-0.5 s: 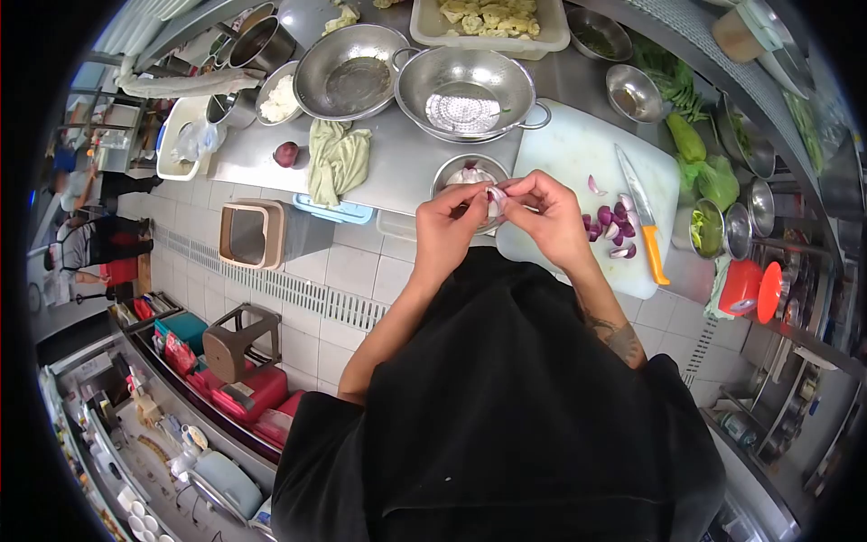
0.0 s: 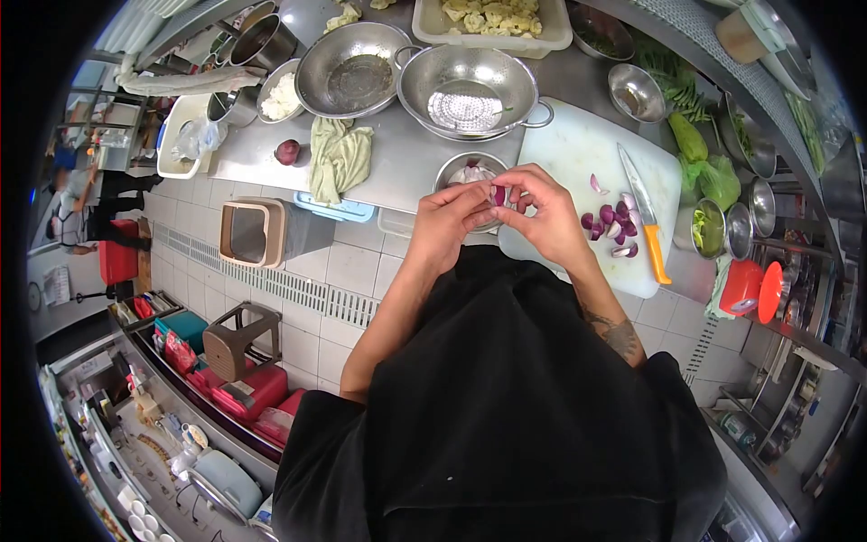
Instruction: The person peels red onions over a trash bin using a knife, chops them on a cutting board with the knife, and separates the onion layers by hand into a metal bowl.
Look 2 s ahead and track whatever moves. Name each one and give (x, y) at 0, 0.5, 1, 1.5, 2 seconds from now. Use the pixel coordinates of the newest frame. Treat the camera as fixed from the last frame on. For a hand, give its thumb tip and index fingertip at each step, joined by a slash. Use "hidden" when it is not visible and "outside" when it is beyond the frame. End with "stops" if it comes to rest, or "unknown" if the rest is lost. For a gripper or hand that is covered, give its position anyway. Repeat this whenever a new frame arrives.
left hand: (478, 188)/(489, 186) (479, 194)/(487, 195) (460, 186)/(481, 183) (486, 183)/(495, 182) (480, 190)/(488, 184)

